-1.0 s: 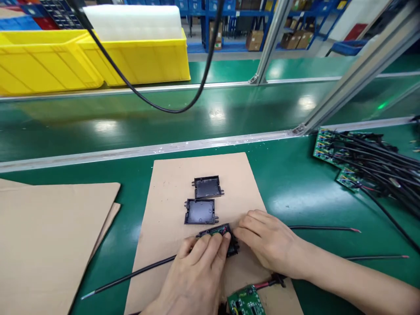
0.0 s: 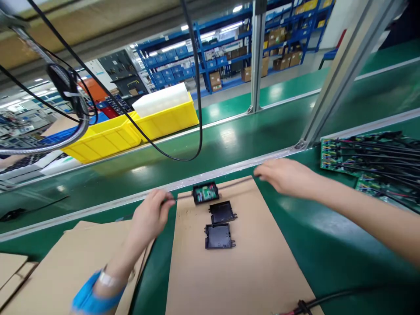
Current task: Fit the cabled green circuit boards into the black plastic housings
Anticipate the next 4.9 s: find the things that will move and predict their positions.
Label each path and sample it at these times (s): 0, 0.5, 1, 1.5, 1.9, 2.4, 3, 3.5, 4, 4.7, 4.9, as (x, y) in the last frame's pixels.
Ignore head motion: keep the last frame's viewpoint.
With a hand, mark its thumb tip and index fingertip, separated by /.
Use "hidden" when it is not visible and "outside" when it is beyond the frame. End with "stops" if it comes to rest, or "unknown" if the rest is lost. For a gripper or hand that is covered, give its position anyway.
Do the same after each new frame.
black housing with cabled circuit board: (205, 193) (171, 176) stops
black plastic housing: (219, 236) (218, 237) (236, 271) (226, 265) (228, 270) (229, 268) (233, 269) (230, 270) (237, 274) (234, 264) (231, 263)
cabled green circuit board: outside outside (255, 307) (225, 271) (233, 270) (231, 272) (231, 271) (230, 271) (238, 276) (237, 265) (235, 265)
left hand: (172, 200)/(172, 203) (210, 241)/(211, 229) outside/(259, 314) (229, 275)/(228, 292) (225, 290)/(224, 257) (229, 290)/(225, 255) (213, 276)/(216, 287) (214, 285)/(220, 277) (209, 276)/(219, 281) (231, 289)/(245, 276) (230, 290)/(246, 276)
right hand: (262, 175)/(256, 179) (265, 255)/(269, 259) (279, 304)/(278, 307) (241, 290)/(230, 282) (240, 278)/(236, 264) (237, 265)/(239, 268) (237, 272)/(242, 272) (236, 272)/(239, 270) (224, 278)/(226, 259) (252, 288)/(242, 264) (263, 289)/(247, 250)

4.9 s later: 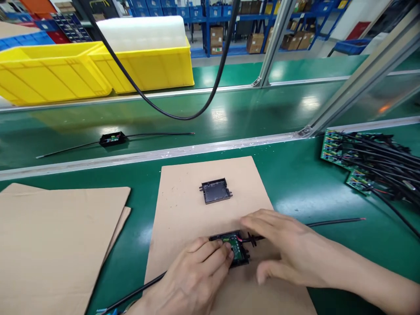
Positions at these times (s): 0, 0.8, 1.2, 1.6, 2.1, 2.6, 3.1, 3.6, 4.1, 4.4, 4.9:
black plastic housing: (230, 249) (231, 256) (232, 259) (231, 258) (223, 256) (191, 125) (72, 135) stops
cabled green circuit board: (231, 249) (229, 253) (232, 255) (229, 254) (222, 255) (191, 124) (72, 134) stops
panel of cabled green circuit boards: (333, 147) (333, 147) (333, 147) (333, 147) (333, 147) (333, 147) (353, 132) (303, 193) (266, 173) (235, 133) (275, 298)
left hand: (220, 271)/(237, 257) (224, 277)/(240, 255) (222, 277)/(240, 254) (230, 277)/(243, 257) (208, 267)/(211, 232) (190, 128)/(188, 116) (226, 150)/(219, 140) (295, 258)/(353, 229) unknown
right hand: (256, 271)/(242, 233) (254, 250)/(264, 265) (256, 253)/(255, 251) (258, 252)/(259, 268) (260, 241)/(256, 244) (298, 145)/(294, 132) (355, 153)/(366, 142) unknown

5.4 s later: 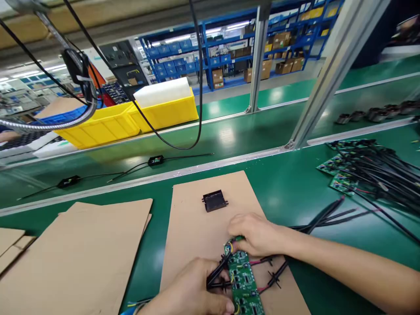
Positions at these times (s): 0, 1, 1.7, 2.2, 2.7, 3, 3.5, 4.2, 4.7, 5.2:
black plastic housing: (215, 201) (215, 201) (216, 215) (218, 229) (219, 224) (218, 228) (219, 231) stops
cabled green circuit board: (235, 242) (236, 277) (235, 231) (219, 224) (221, 225) (219, 229) (220, 234) stops
panel of cabled green circuit boards: (244, 284) (248, 290) (243, 277) (240, 269) stops
right hand: (231, 251)/(232, 243) (254, 285)/(242, 279) (236, 241)/(232, 232) (236, 225)/(225, 221) (229, 227)/(226, 223) (228, 225)/(225, 226) (226, 225)/(223, 227) (224, 225)/(222, 228) (222, 225)/(222, 231) (223, 226)/(224, 231)

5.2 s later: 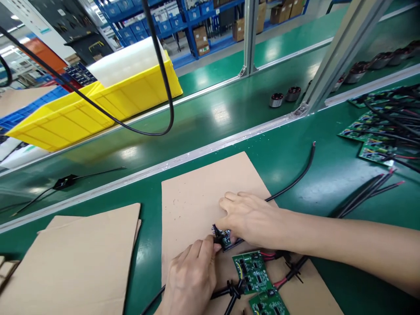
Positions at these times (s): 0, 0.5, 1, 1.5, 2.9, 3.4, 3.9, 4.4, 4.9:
left hand: (212, 244)/(216, 241) (206, 248)/(213, 239) (207, 237)/(210, 240) (209, 236)/(214, 237) (220, 246)/(222, 228) (225, 250)/(223, 227) stops
right hand: (228, 226)/(230, 233) (228, 225)/(226, 232) (229, 234)/(228, 232) (232, 239)/(233, 236) (231, 229)/(228, 226) (230, 233)/(228, 228) (227, 221)/(224, 220) (244, 220)/(233, 223) (236, 227)/(235, 232)

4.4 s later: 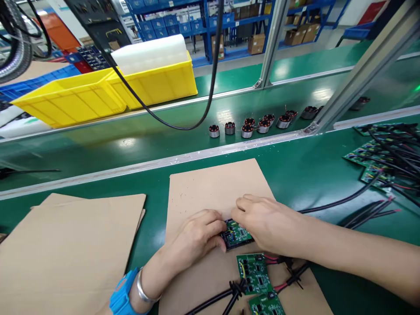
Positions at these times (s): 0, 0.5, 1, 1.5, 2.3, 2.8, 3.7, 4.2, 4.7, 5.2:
left hand: (230, 245)/(227, 232) (232, 247)/(228, 230) (227, 247)/(235, 228) (228, 252)/(252, 240) (221, 262)/(243, 232) (221, 254)/(238, 225) (221, 254)/(243, 225) unknown
right hand: (251, 223)/(241, 225) (243, 229)/(241, 234) (238, 230)/(237, 228) (271, 223)/(267, 223) (252, 235)/(250, 236) (258, 229)/(254, 233) (258, 230)/(253, 228) unknown

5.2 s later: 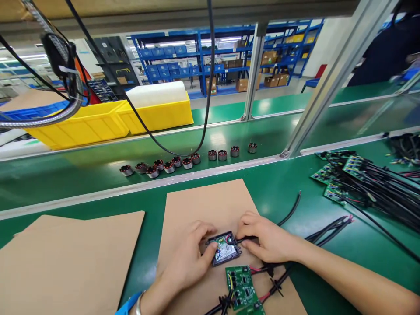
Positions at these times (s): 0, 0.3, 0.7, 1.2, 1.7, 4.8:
black plastic housing: (224, 249) (223, 249) (223, 249) (227, 251) (213, 188) (135, 169)
cabled green circuit board: (224, 249) (223, 249) (223, 250) (226, 251) (213, 188) (135, 168)
left hand: (212, 244)/(217, 235) (209, 238)/(213, 231) (210, 237)/(216, 232) (207, 247)/(208, 238) (180, 195)/(181, 197) (136, 289)/(127, 238)
right hand: (247, 244)/(238, 243) (230, 240)/(235, 237) (217, 251)/(222, 229) (228, 258)/(227, 233) (266, 173)/(263, 175) (227, 272)/(215, 239)

